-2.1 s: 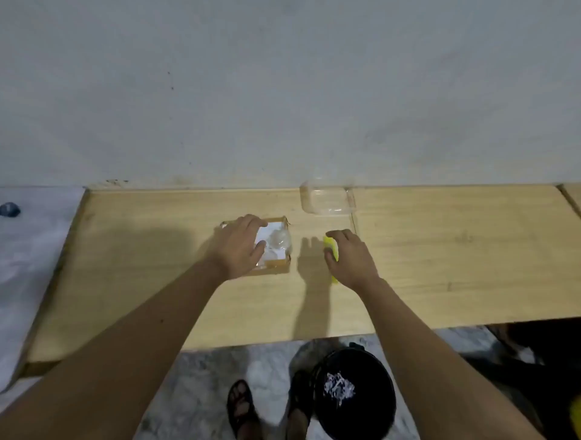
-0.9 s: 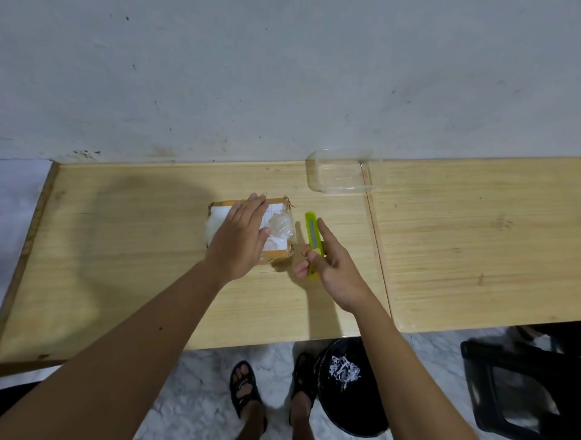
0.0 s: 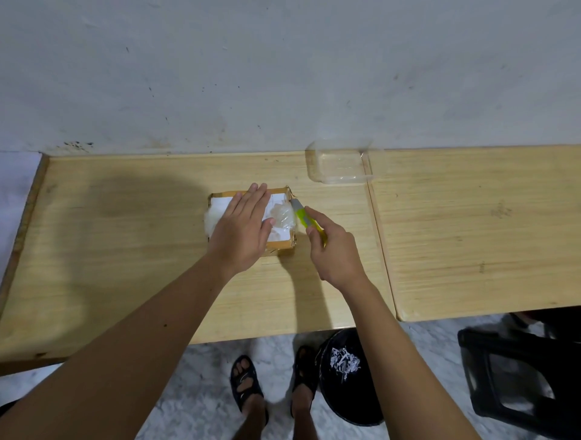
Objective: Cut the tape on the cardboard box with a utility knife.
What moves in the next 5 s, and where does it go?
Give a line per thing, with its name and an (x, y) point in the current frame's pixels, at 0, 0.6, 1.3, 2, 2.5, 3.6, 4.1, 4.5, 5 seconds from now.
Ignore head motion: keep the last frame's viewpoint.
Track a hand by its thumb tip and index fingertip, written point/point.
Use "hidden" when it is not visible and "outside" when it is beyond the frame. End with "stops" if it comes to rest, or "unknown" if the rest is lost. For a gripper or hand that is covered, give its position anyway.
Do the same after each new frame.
yellow utility knife: (310, 225) (315, 231) (318, 259) (316, 251) (323, 256) (305, 257) (304, 290) (339, 277) (356, 279)
cardboard box: (251, 220) (255, 224) (255, 223) (254, 232) (256, 236) (257, 237) (260, 237) (276, 234) (273, 236)
left hand: (268, 217)/(264, 193) (269, 218)/(268, 194) (271, 218)/(269, 195) (262, 213)/(223, 208) (280, 226)/(285, 189) (275, 222)/(271, 194) (277, 220)/(271, 192) (281, 210)/(256, 189) (307, 240)/(312, 226)
right hand: (314, 226)/(306, 206) (323, 233)/(306, 212) (322, 264)/(314, 239) (322, 257)/(315, 231) (326, 261)/(322, 236) (305, 262)/(302, 237) (305, 291)/(299, 267) (341, 281)/(339, 257) (358, 285)/(358, 260)

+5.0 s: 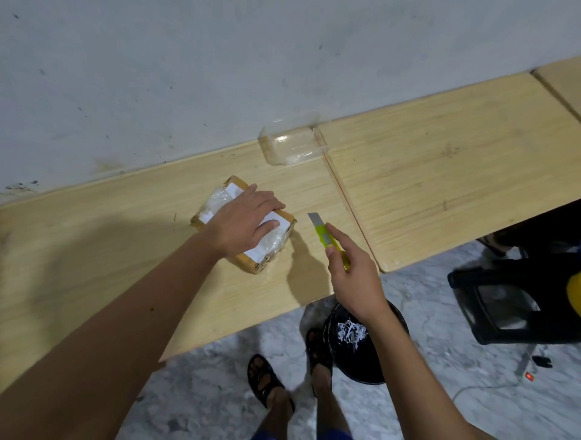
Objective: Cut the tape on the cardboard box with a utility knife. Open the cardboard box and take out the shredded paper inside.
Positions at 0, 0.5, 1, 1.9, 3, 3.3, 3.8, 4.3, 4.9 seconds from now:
yellow utility knife: (330, 241) (321, 234) (309, 230) (318, 255) (365, 211) (392, 183) (383, 174) (385, 179) (385, 179)
cardboard box: (243, 224) (249, 235) (250, 234) (249, 234) (248, 232) (253, 215) (261, 207) (259, 209) (233, 216)
left hand: (276, 220)/(279, 206) (274, 206)/(264, 197) (274, 205)/(264, 196) (275, 206)/(265, 198) (277, 203)/(269, 194) (283, 195)/(279, 186) (288, 190)/(280, 182) (250, 206)/(207, 195) (220, 193)/(185, 195)
right hand: (332, 246)/(327, 224) (324, 240)/(318, 218) (312, 232)/(303, 212) (321, 259)/(309, 234) (351, 209)/(363, 198) (383, 182)/(389, 177) (366, 172)/(376, 165) (258, 181)/(255, 174) (248, 212)/(260, 205)

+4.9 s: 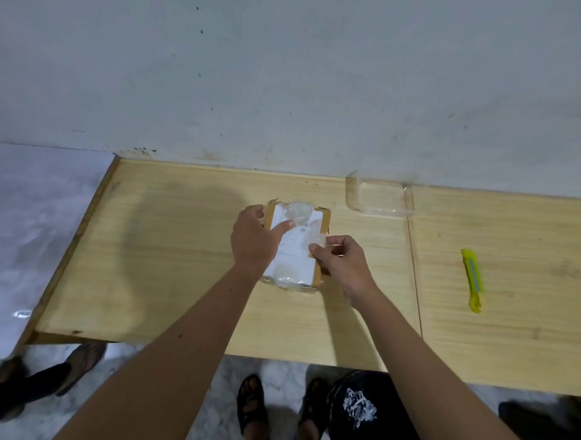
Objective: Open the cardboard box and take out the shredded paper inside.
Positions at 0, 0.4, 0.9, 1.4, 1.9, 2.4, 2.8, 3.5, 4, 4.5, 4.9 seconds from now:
cardboard box: (295, 245) (257, 243) (248, 246) (254, 242) (259, 240) (262, 230) (270, 232) (264, 232) stops
left hand: (292, 220)/(261, 208) (249, 231)/(234, 212) (267, 300)/(211, 236) (259, 298)/(221, 233) (257, 290)/(224, 228) (247, 277)/(217, 211) (245, 274)/(228, 207) (243, 274)/(225, 201) (243, 274)/(224, 201) (245, 273)/(228, 209) (249, 268)/(226, 206)
right hand: (310, 248)/(324, 245) (264, 250)/(291, 244) (279, 268)/(265, 222) (277, 260)/(274, 225) (272, 193)/(276, 184) (271, 167)/(275, 158) (287, 181)/(294, 183) (280, 179)/(283, 167) (261, 256)/(259, 218) (266, 252)/(261, 223) (266, 254)/(260, 224)

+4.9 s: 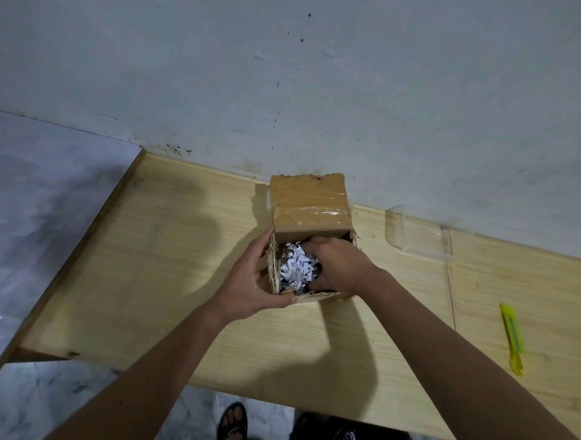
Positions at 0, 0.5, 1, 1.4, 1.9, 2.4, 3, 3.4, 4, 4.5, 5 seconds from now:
cardboard box: (313, 263) (315, 248) (318, 246) (319, 250) (320, 250) (318, 248) (319, 250) stops
large clump of shredded paper: (300, 267) (337, 243) (402, 298) (391, 315) (404, 318) (414, 324) (403, 312) stops
small clump of shredded paper: hidden hidden (334, 258) (334, 258) (334, 258) (334, 258) (297, 253) (293, 260) (297, 263) stops
left hand: (296, 301)/(275, 228) (294, 290)/(278, 215) (300, 282)/(288, 211) (302, 283)/(290, 213) (303, 283)/(288, 214) (295, 282)/(286, 214) (294, 283)/(285, 216) (294, 283)/(285, 216) (297, 283)/(283, 219) (298, 283)/(287, 223) (299, 284)/(287, 224)
right hand: (308, 285)/(301, 250) (343, 264)/(335, 224) (404, 317)/(401, 284) (389, 334)/(388, 291) (393, 324)/(393, 279) (374, 284)/(379, 269) (302, 271)/(305, 234) (307, 269)/(295, 249) (295, 240)/(292, 240) (296, 259)/(292, 246) (303, 257)/(307, 242)

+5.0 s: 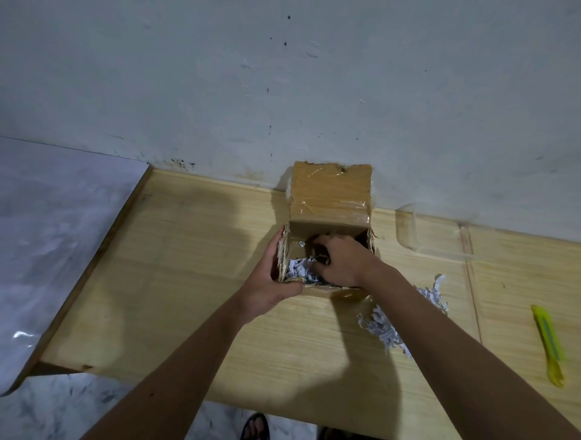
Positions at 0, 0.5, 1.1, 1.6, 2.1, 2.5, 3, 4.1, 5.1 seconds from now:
small clump of shredded paper: (302, 270) (303, 268) (308, 271) (308, 270) (305, 272) (305, 269) (301, 271) (329, 257) (408, 298)
left hand: (303, 292)/(288, 230) (303, 292)/(288, 231) (306, 291)/(295, 237) (305, 289)/(298, 238) (307, 290)/(295, 240) (309, 291)/(292, 241) (303, 291)/(291, 243) (307, 292)/(291, 244) (314, 284)/(292, 229)
right hand: (307, 264)/(312, 248) (301, 271)/(305, 248) (318, 259)/(318, 246) (308, 274)/(308, 255) (311, 272)/(299, 264) (307, 277)/(303, 249) (307, 283)/(294, 268) (323, 262)/(322, 250) (410, 311)/(407, 289)

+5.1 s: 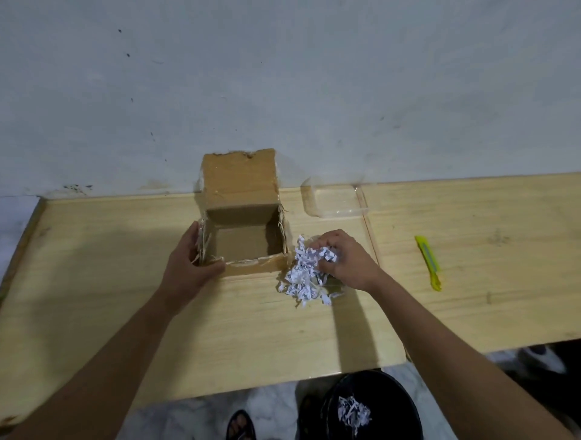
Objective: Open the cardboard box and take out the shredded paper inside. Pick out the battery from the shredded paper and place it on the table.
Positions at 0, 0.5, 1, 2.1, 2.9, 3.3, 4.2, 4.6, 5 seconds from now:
large clump of shredded paper: (308, 275) (309, 272) (312, 272) (333, 267) (333, 250) (333, 249) (335, 256) (337, 254) (331, 257)
green battery in cardboard pack: hidden hidden hidden hidden (332, 281) (332, 281) (328, 293) (348, 281) (379, 237)
left hand: (228, 268)/(201, 224) (228, 268)/(205, 223) (242, 256)/(214, 210) (324, 281)/(327, 252) (330, 256)/(326, 246) (332, 254)/(325, 245) (336, 257)/(322, 247) (334, 259)/(323, 253) (333, 259)/(313, 239)
right hand: (317, 267)/(312, 250) (316, 259)/(316, 242) (321, 265)/(321, 243) (338, 288)/(336, 251) (341, 260)/(346, 246) (353, 260)/(356, 230) (346, 299)/(341, 284) (369, 287)/(367, 272) (397, 248)/(399, 236)

